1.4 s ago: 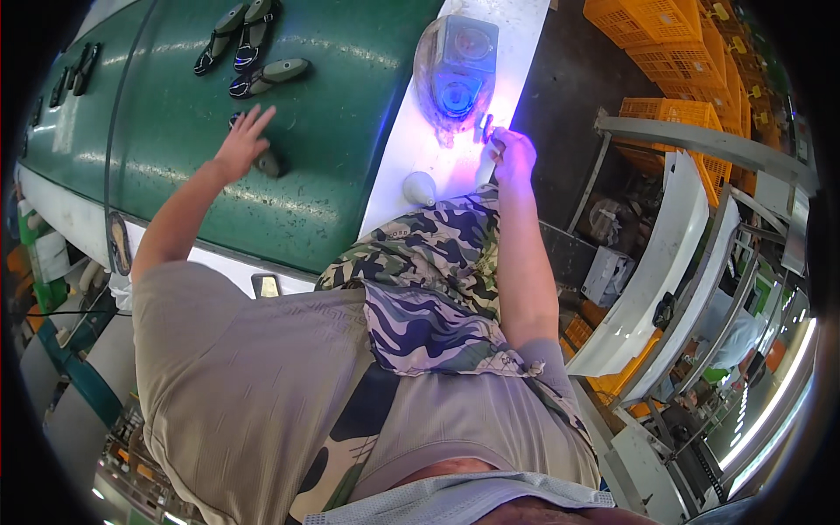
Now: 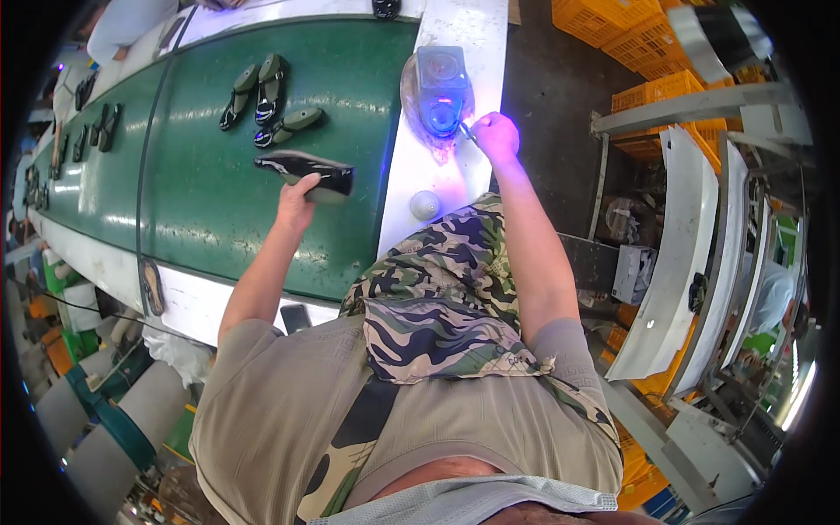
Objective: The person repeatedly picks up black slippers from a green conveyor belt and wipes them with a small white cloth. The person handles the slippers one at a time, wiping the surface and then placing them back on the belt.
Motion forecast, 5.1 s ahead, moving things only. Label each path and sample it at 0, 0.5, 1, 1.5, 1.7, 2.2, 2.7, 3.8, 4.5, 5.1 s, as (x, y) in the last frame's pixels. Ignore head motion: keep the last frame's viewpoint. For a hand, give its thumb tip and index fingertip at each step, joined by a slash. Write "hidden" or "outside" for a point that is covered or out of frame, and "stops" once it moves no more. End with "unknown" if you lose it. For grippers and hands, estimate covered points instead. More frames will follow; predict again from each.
small brush wrapped with white cloth: (469, 131) (548, 125) (559, 142) (570, 161) (578, 156) (592, 135) (562, 142) (549, 193) (592, 228) (627, 249)
glossy black slipper on green last: (308, 173) (452, 169) (487, 192) (496, 170) (502, 156) (488, 170) (484, 182) (486, 167) (516, 183) (555, 180)
left hand: (315, 176)/(313, 165) (464, 160)/(470, 131) (496, 175)/(514, 152) (490, 161)/(513, 133) (485, 166)/(509, 134) (467, 206)/(486, 166) (483, 201)/(497, 173) (492, 143)/(503, 150) (519, 160)/(535, 179) (556, 154)/(577, 182)
right hand: (483, 122)/(484, 122) (550, 131)/(558, 125) (562, 151)/(568, 143) (575, 172)/(582, 159) (583, 168)/(589, 159) (595, 147)/(602, 142) (566, 155)/(578, 151) (553, 208)/(563, 201) (591, 239)/(604, 241) (620, 260)/(629, 262)

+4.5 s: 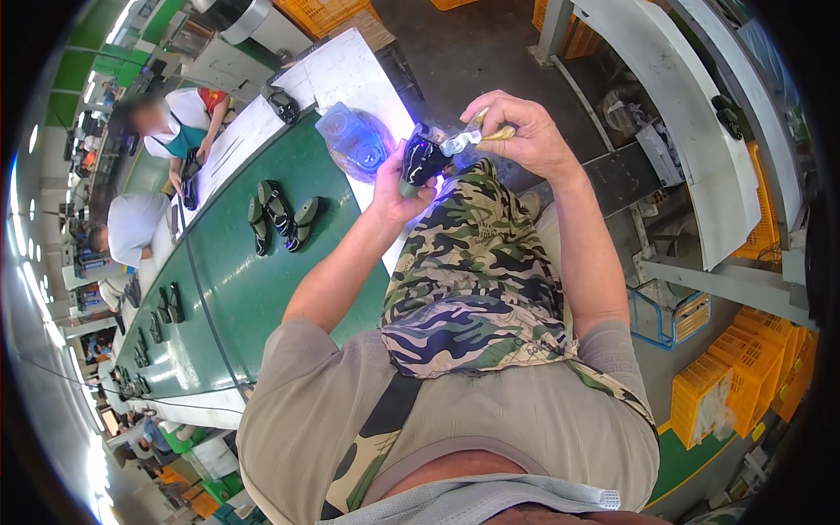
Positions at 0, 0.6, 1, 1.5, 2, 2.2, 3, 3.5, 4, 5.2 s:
small brush wrapped with white cloth: (469, 138) (526, 124) (577, 166) (572, 182) (594, 181) (587, 173) (586, 181) (562, 151) (545, 138) (443, 118)
glossy black slipper on green last: (421, 159) (435, 131) (525, 70) hidden hidden hidden hidden hidden hidden hidden
glossy black slipper on green last: (302, 223) (302, 223) (302, 223) (302, 223) (302, 223) (302, 223) (302, 223) (302, 223) (329, 215) (326, 196)
left hand: (406, 141)/(431, 143) (415, 114)/(452, 116) (515, 50)/(527, 46) unknown
right hand: (480, 147)/(492, 138) (532, 139)/(543, 133) (580, 172)/(585, 170) (576, 187)/(580, 187) (600, 189)/(599, 185) (593, 182)/(590, 176) (592, 184)/(592, 181) (572, 156)/(570, 150) (556, 141)/(553, 135) (455, 119)/(457, 115)

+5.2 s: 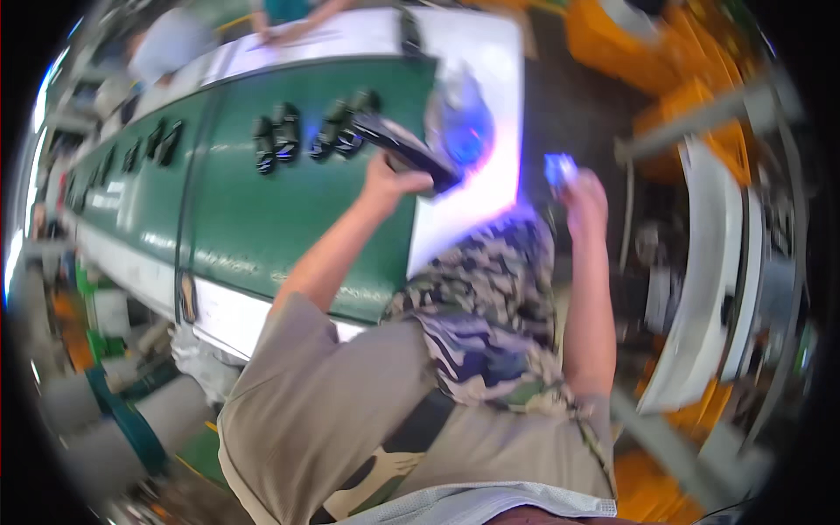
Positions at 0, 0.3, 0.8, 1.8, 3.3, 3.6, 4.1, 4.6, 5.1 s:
small brush wrapped with white cloth: (562, 172) (579, 175) (593, 205) (608, 226) (574, 248) (583, 261) (598, 242) (625, 268) (596, 268)
glossy black slipper on green last: (407, 152) (527, 216) (572, 256) (575, 245) (564, 239) (568, 233) (589, 226) (632, 213) (799, 283)
left hand: (429, 179)/(417, 151) (503, 196)/(517, 164) (543, 212)/(566, 196) (537, 223)/(566, 203) (543, 212)/(548, 208) (541, 197)/(546, 197) (541, 181)/(556, 177) (604, 220)/(610, 168) (759, 205)/(768, 159)
right hand: (571, 181)/(574, 179) (583, 185)/(591, 180) (595, 211)/(600, 206) (613, 233)/(619, 225) (577, 257)/(589, 257) (585, 270)/(597, 270) (596, 253)/(604, 253) (630, 277)/(631, 271) (598, 275)/(599, 277)

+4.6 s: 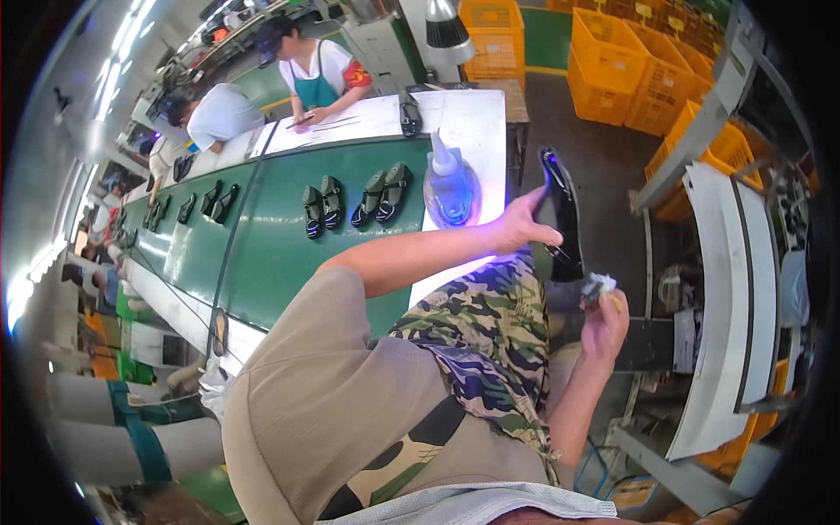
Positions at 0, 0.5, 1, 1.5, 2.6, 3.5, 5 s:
small brush wrapped with white cloth: (601, 287) (590, 304) (579, 306) (600, 319) (623, 304) (501, 222) (467, 200)
glossy black slipper on green last: (560, 217) (692, 134) hidden hidden hidden hidden hidden
glossy black slipper on green last: (392, 192) (392, 192) (392, 192) hidden (395, 193) (363, 273) (396, 231)
left hand: (559, 240)/(565, 194) (697, 160)/(695, 110) unknown
right hand: (606, 295)/(608, 290) (593, 310)/(595, 313) (582, 308)/(584, 309) (603, 325)/(604, 323) (631, 305)/(629, 300) (507, 220)/(512, 216) (468, 197)/(474, 195)

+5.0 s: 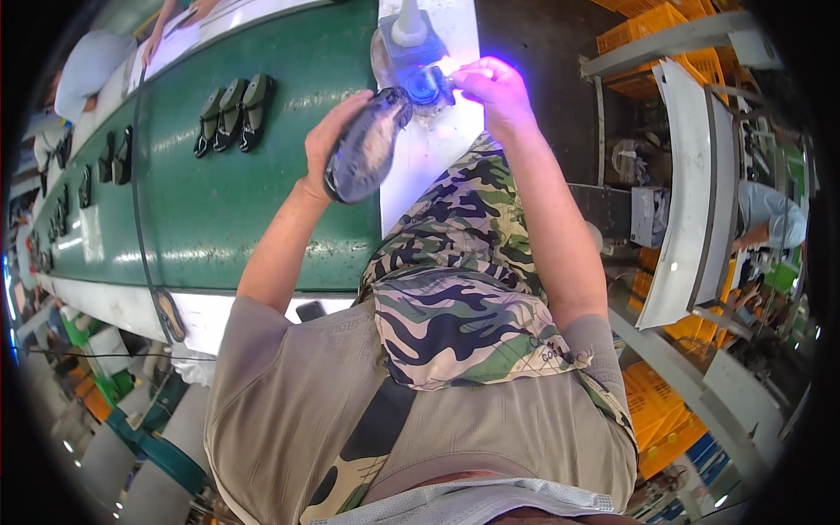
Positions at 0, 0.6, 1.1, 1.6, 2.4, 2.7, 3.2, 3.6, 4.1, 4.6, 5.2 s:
small brush wrapped with white cloth: (453, 81) (492, 104) (546, 91) (562, 79) (523, 119) (542, 137) (592, 144) (627, 173) (633, 195) (602, 186) (595, 184)
glossy black slipper on green last: (366, 144) (435, 154) (469, 119) (468, 144) (466, 117) (473, 109) (498, 95) (559, 101) (684, 132) (732, 160) (728, 167)
left hand: (381, 138)/(366, 100) (442, 136)/(450, 101) (452, 155)/(467, 119) (453, 187)/(474, 146) (471, 112)/(483, 104) (483, 94)/(492, 90) (499, 73)/(520, 79) (573, 102)/(577, 86) (693, 156)/(697, 127) (742, 172)/(757, 154) (593, 143)/(594, 126)
right hand: (457, 77)/(462, 73) (499, 102)/(507, 91) (552, 99)/(561, 92) (569, 87)/(577, 86) (528, 127)/(537, 123) (544, 147)/(558, 145) (590, 152)/(599, 153) (629, 178)/(631, 177) (634, 203)/(632, 203) (605, 191)/(603, 192) (599, 189)/(596, 187)

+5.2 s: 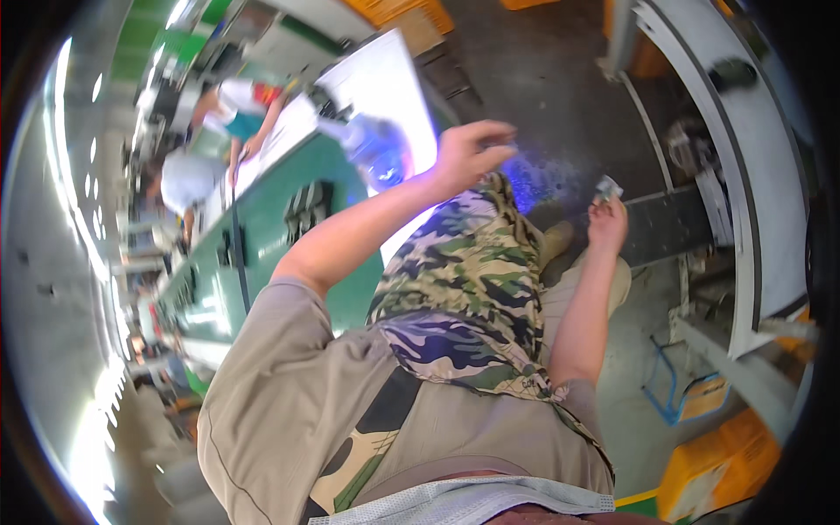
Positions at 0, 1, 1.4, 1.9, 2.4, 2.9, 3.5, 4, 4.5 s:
small brush wrapped with white cloth: (606, 190) (623, 189) (576, 167) (430, 154) (367, 157) (363, 183) (367, 152) (388, 178) (418, 204)
glossy black slipper on green last: hidden (344, 207) (335, 213) (316, 205) (349, 228) (371, 210) (384, 214) (380, 215) (394, 191)
left hand: (508, 153)/(509, 134) (324, 194)/(346, 198) (345, 212)/(344, 207) (334, 221)/(316, 197) (349, 214)/(328, 200) (372, 200)/(354, 179) (376, 249)/(392, 209) (370, 225)/(398, 204) (376, 184)/(394, 169)
right hand: (613, 195)/(610, 193) (633, 189)/(627, 190) (583, 165)/(582, 167) (437, 152)/(445, 150) (365, 159)/(377, 148) (365, 185)/(374, 174) (372, 160)/(383, 149) (394, 185)/(403, 176) (422, 211)/(436, 204)

